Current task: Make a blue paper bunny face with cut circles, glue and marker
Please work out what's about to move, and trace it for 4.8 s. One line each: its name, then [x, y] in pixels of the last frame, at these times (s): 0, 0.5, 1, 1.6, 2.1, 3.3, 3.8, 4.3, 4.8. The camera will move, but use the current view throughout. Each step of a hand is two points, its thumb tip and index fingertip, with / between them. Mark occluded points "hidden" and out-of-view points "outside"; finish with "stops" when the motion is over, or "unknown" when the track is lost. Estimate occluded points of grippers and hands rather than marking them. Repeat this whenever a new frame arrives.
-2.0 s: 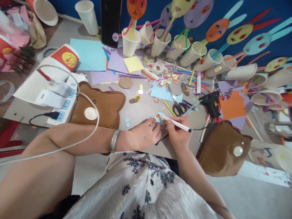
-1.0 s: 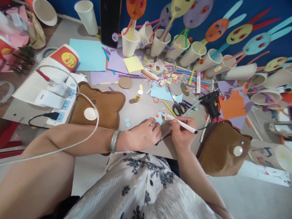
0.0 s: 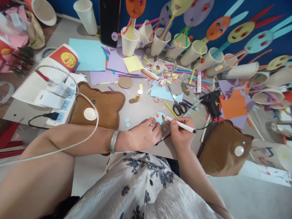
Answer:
white marker with black ends: [181, 124] [182, 124] [183, 124] [183, 124] [184, 125] [188, 126] [187, 127] [186, 127] [185, 127]
right hand: [171, 119]/[174, 121] [173, 119]/[175, 121] [175, 119]/[177, 121] [174, 119]/[177, 121] [176, 119]/[178, 122] [180, 121]/[182, 122] [179, 121]/[182, 123] [177, 121]/[180, 123] [175, 122]/[178, 121]

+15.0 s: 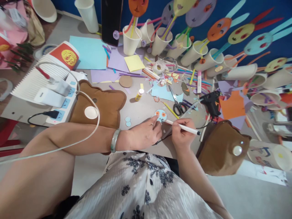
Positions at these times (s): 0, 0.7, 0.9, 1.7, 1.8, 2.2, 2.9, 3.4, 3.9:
white marker with black ends: [182, 127] [183, 127] [182, 127] [184, 127] [186, 128] [188, 127] [192, 126] [187, 131] [182, 132]
black marker cap: hidden hidden hidden hidden hidden hidden [161, 138] [160, 133] [159, 132]
left hand: [156, 133]/[160, 129] [156, 133]/[160, 129] [156, 132]/[161, 129] [155, 132]/[160, 129] [155, 132]/[159, 129] [156, 133]/[160, 129] [161, 140]/[155, 138] [164, 136]/[154, 138] [167, 138]/[164, 134]
right hand: [174, 121]/[174, 123] [175, 121]/[175, 123] [173, 122]/[173, 123] [175, 122]/[176, 123] [178, 122]/[179, 124] [181, 121]/[182, 124] [190, 121]/[189, 127] [182, 128]/[181, 131] [177, 131]/[175, 131]

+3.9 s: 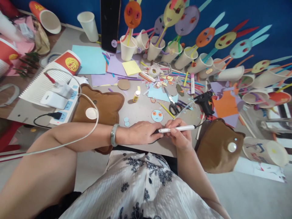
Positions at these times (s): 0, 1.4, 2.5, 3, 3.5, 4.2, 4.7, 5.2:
white marker with black ends: [177, 129] [194, 143] [190, 115] stops
black marker cap: [156, 131] [165, 129] [183, 121] stops
pink marker cap: [193, 76] [193, 76] [193, 76] [193, 76] [193, 76] [193, 76] [193, 76] [187, 79]
left hand: [163, 136]/[161, 132] [167, 138]/[168, 115] [149, 130]/[154, 129] [148, 130]/[155, 129] [147, 130]/[155, 128] [148, 130]/[155, 129] [147, 130]/[153, 129] [163, 142]/[162, 134]
right hand: [172, 129]/[171, 129] [174, 135]/[176, 133] unknown

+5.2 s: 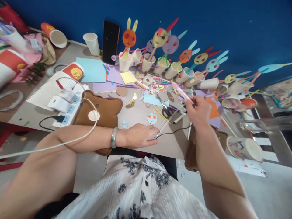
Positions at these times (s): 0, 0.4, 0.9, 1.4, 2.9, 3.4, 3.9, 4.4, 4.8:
white marker with pink tip: [183, 94] [176, 138] [181, 137] [226, 136] [164, 123] [170, 123] [167, 123] [176, 122] [176, 122]
pink marker cap: [175, 87] [157, 139] [161, 138] [160, 151] [153, 134] [154, 133] [154, 133] [154, 132] [155, 125]
left hand: [158, 141]/[157, 134] [165, 147]/[156, 146] [163, 143]/[160, 146] [158, 155]/[150, 150] [153, 134]/[150, 130] [153, 134]/[148, 131] [153, 134]/[148, 132] [155, 134]/[149, 131] [157, 128]/[151, 129]
right hand: [184, 100]/[185, 100] [182, 138]/[182, 137] [172, 136]/[166, 138] [211, 133]/[198, 131] [156, 122]/[157, 123] [161, 121]/[163, 123] [160, 122]/[161, 123] [168, 119]/[171, 122] [172, 121]/[174, 125]

